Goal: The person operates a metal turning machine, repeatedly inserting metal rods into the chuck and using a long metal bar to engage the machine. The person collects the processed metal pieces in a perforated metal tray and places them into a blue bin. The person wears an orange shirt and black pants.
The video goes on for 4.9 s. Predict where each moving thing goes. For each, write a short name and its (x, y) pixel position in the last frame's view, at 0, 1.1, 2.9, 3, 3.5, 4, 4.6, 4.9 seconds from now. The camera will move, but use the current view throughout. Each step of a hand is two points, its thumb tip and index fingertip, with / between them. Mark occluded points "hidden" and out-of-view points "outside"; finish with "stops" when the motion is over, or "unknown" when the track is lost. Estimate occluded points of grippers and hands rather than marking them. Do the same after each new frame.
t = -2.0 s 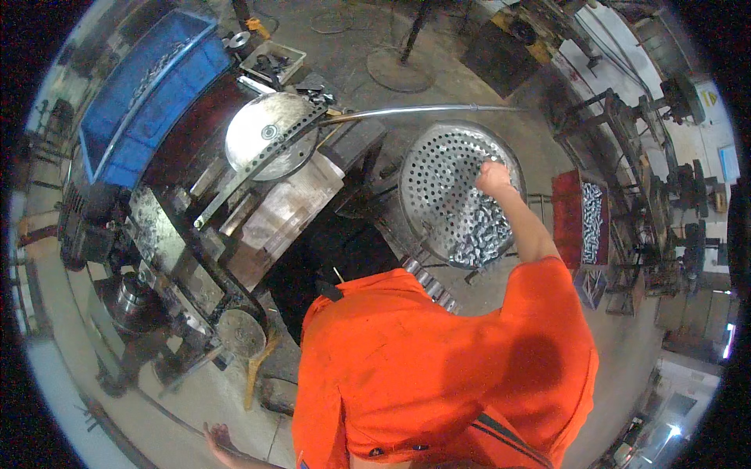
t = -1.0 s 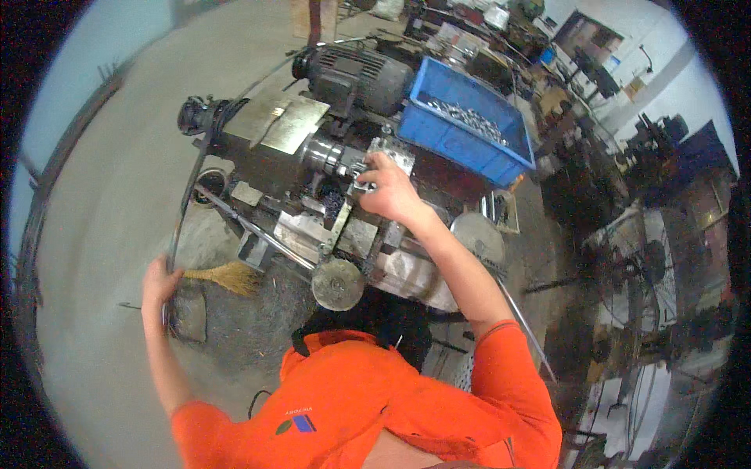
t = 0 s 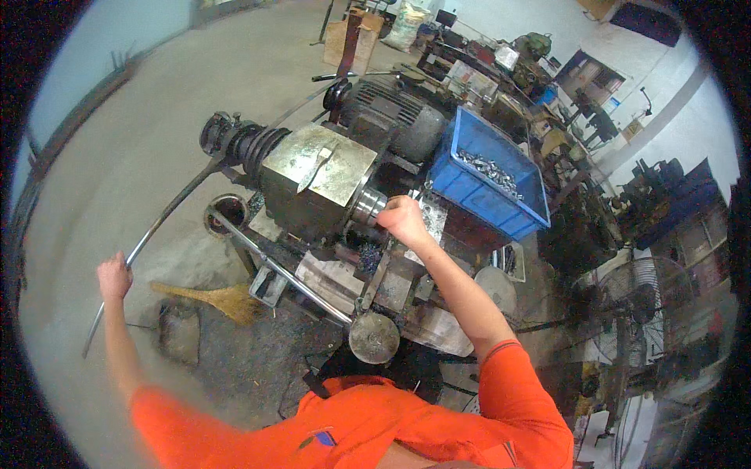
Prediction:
long metal chuck lever: (150, 232) (158, 244) (158, 244) (158, 244) (158, 244) (171, 234) (188, 252) (195, 257)
steel feed lever with large disc: hidden (524, 369) (540, 367) stops
short metal rod piece: (384, 211) (359, 211) (359, 211) (359, 211) (359, 211) (369, 207) (350, 206) (362, 207)
left hand: (124, 266)/(121, 265) (235, 254)/(232, 251) (257, 281)/(243, 273) (263, 282)/(250, 276) (251, 290)/(241, 281) (157, 270)/(147, 263) (182, 297)/(169, 302) (194, 292)/(181, 290)
right hand: (382, 216)/(388, 218) (522, 386)/(528, 383) (473, 388)/(486, 375) (474, 390)/(482, 381) (495, 322)/(498, 310) (383, 224)/(383, 220) (372, 230)/(375, 221) (387, 224)/(392, 215)

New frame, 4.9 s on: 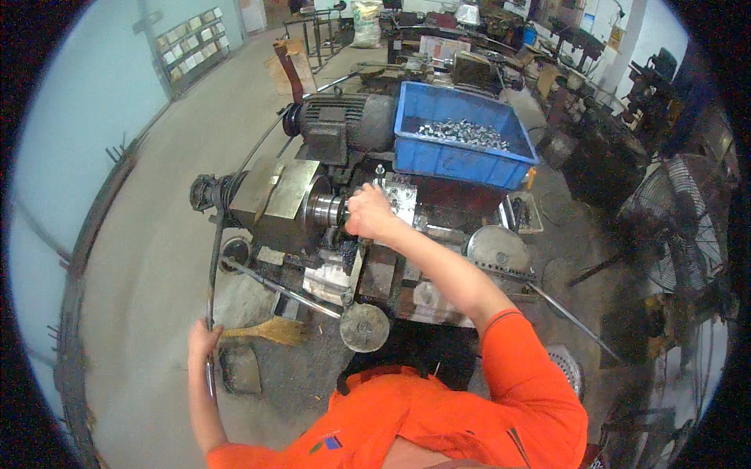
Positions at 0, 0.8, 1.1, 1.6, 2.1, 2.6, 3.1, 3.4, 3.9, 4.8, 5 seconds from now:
long metal chuck lever: (211, 299) (211, 271) (211, 271) (211, 271) (211, 271) (212, 285) (211, 306) (209, 306) (170, 297) (180, 300) (180, 300)
short metal rod piece: hidden hidden hidden hidden (526, 387) (501, 295) (348, 211) (339, 212) (348, 211) stops
left hand: (221, 328)/(211, 329) (211, 305)/(214, 308) (206, 298)/(207, 301) (194, 304)/(198, 306) (207, 312)/(210, 316) (220, 312)/(220, 312) (225, 351)/(211, 346) (220, 351)/(211, 351) (158, 323)/(156, 322) (265, 307)/(262, 300) (261, 299)/(256, 291)
right hand: (354, 220)/(357, 210) (552, 313)/(558, 300) (575, 398)/(573, 401) (538, 391)/(543, 391) (525, 385)/(531, 391) (504, 309)/(500, 302) (356, 224)/(358, 216) (341, 220)/(345, 216) (349, 217)/(356, 213) (537, 300)/(539, 287) (565, 324)/(572, 310)

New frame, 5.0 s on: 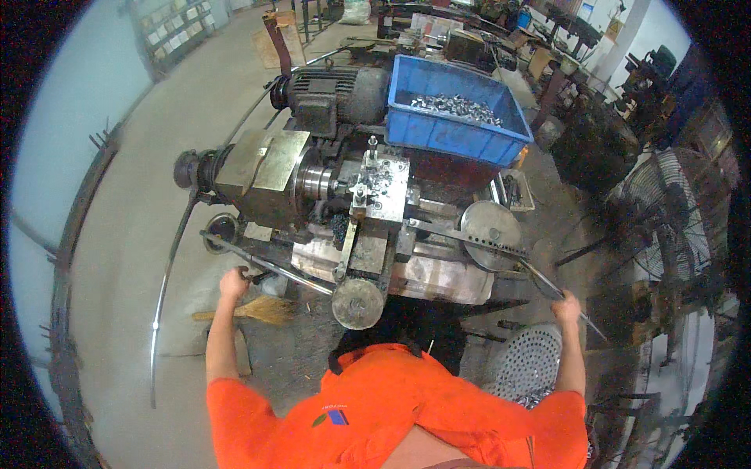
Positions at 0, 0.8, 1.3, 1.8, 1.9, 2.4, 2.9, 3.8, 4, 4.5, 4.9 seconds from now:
long metal chuck lever: (164, 281) (164, 281) (164, 281) (164, 281) (164, 281) (164, 281) (175, 264) (196, 262) (207, 249) stops
steel feed lever with large disc: (567, 299) (504, 323) (529, 310) (567, 300) stops
short metal rod piece: (336, 184) (336, 184) (336, 184) (336, 184) (336, 184) (336, 184) (336, 184) (456, 91) hidden hidden hidden
left hand: (249, 277)/(244, 268) (238, 240)/(243, 253) (237, 240)/(242, 255) (253, 272)/(245, 277) (268, 282)/(255, 280) (276, 290)/(264, 284) (184, 265)/(179, 258) (202, 291)/(203, 287) (202, 286)/(202, 286) (205, 286)/(207, 282) (198, 292)/(199, 297)
right hand: (556, 305)/(564, 292) (494, 364)/(496, 363) (536, 342)/(544, 338) (517, 319)/(535, 301) (506, 330)/(518, 315) (510, 308)/(514, 298) (359, 198)/(355, 183) (443, 139)/(445, 108) (461, 203)/(463, 174) (544, 385)/(545, 389) (553, 376)/(561, 377)

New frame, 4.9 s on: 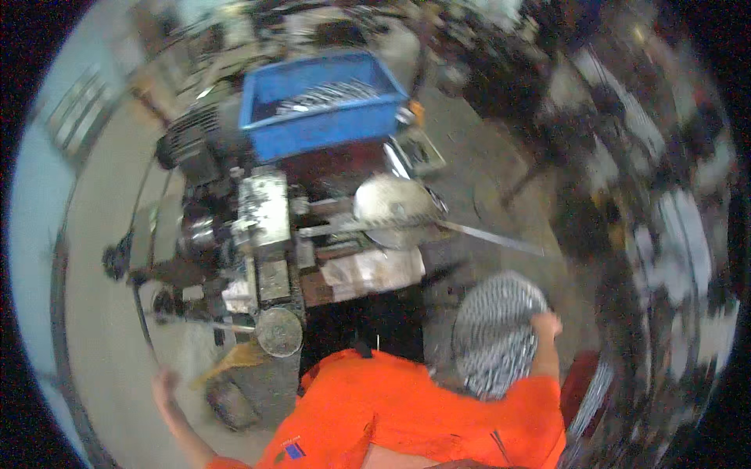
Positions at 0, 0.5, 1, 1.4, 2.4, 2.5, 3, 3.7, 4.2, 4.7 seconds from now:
long metal chuck lever: (147, 338) (149, 345) (147, 350) (157, 359) (137, 374) (133, 371) (142, 367) stops
steel feed lever with large disc: (499, 239) (499, 239) (499, 239) (499, 239) (499, 239) (499, 239) (499, 239) (508, 242) (450, 295) (451, 296)
short metal rod piece: hidden hidden hidden (286, 225) (224, 223) stops
left hand: (165, 368)/(168, 371) (171, 361)/(172, 361) (169, 366)/(170, 364) (178, 370)/(171, 369) (145, 401)/(143, 403) (139, 397)/(137, 398) (215, 337)/(212, 339) (172, 323)/(176, 326) (176, 308)/(184, 316) (174, 310)/(185, 321)
right hand: (534, 318)/(544, 315) (517, 311)/(523, 310) (505, 289)/(506, 290) (311, 238)/(298, 231) (228, 228)/(234, 220) (228, 228)/(233, 219) (366, 232)/(359, 219) (519, 256)/(525, 243) (464, 333)/(465, 330) (464, 331)/(470, 327)

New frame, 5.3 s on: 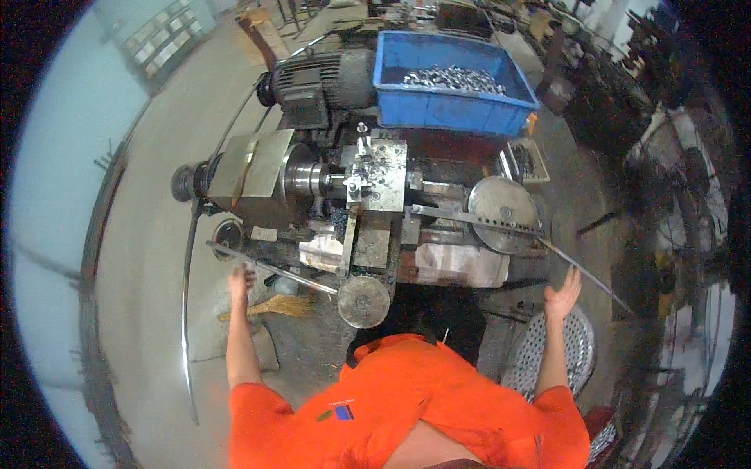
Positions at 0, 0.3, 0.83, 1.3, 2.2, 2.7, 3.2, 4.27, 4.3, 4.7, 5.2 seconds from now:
long metal chuck lever: (185, 291) (185, 291) (185, 291) (185, 291) (195, 295) (211, 290) (208, 281) (213, 255) (213, 255) (213, 255) (210, 300)
short metal rod piece: hidden hidden hidden hidden hidden hidden hidden (555, 379) (555, 380) (561, 360) (380, 193)
left hand: (242, 263)/(248, 266) (285, 279)/(274, 276) (289, 286)/(279, 282) (187, 296)/(179, 288) (203, 325)/(198, 328) (224, 309)/(218, 308) (222, 301)/(221, 299) (207, 292)/(210, 291) (207, 292)/(210, 291) (211, 294)/(217, 294) (226, 325)/(215, 322)
right hand: (553, 287)/(573, 266) (531, 319)/(539, 308) (526, 274)/(527, 260) (344, 193)/(340, 182) (334, 193)/(338, 184) (345, 186)/(349, 174) (459, 139)/(454, 111) (550, 391)/(554, 385) (549, 393)/(552, 387) (561, 366)/(560, 359) (394, 212)/(374, 206)

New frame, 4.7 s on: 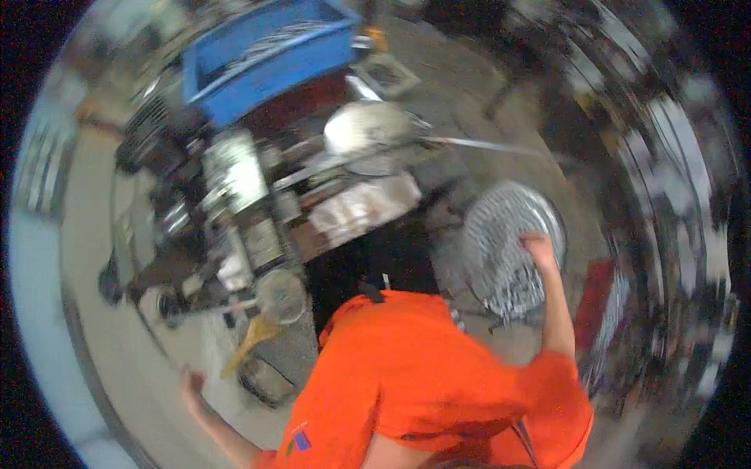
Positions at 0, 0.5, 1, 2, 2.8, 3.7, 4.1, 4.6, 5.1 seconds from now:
long metal chuck lever: (158, 342) (181, 376) (181, 372) (163, 396) stops
steel feed lever with large disc: (487, 145) (487, 145) (487, 145) (487, 145) (498, 160) (445, 212) (500, 147) stops
short metal rod piece: (523, 238) (236, 198) (205, 195) (208, 203) stops
left hand: (184, 369)/(190, 365) (211, 387)/(203, 391) (217, 393)/(217, 401) (197, 358)/(194, 358) (174, 320)/(182, 320) (180, 309)/(192, 314) (185, 305)/(195, 306) (236, 313)/(227, 320) (244, 318)/(231, 316)
right hand: (525, 245)/(521, 238) (247, 206)/(230, 212) (199, 212)/(203, 200) (206, 193)/(199, 186) (509, 170)/(515, 165) (468, 255)/(467, 248) (504, 153)/(510, 140) (465, 224)/(465, 207) (413, 184)/(406, 170)

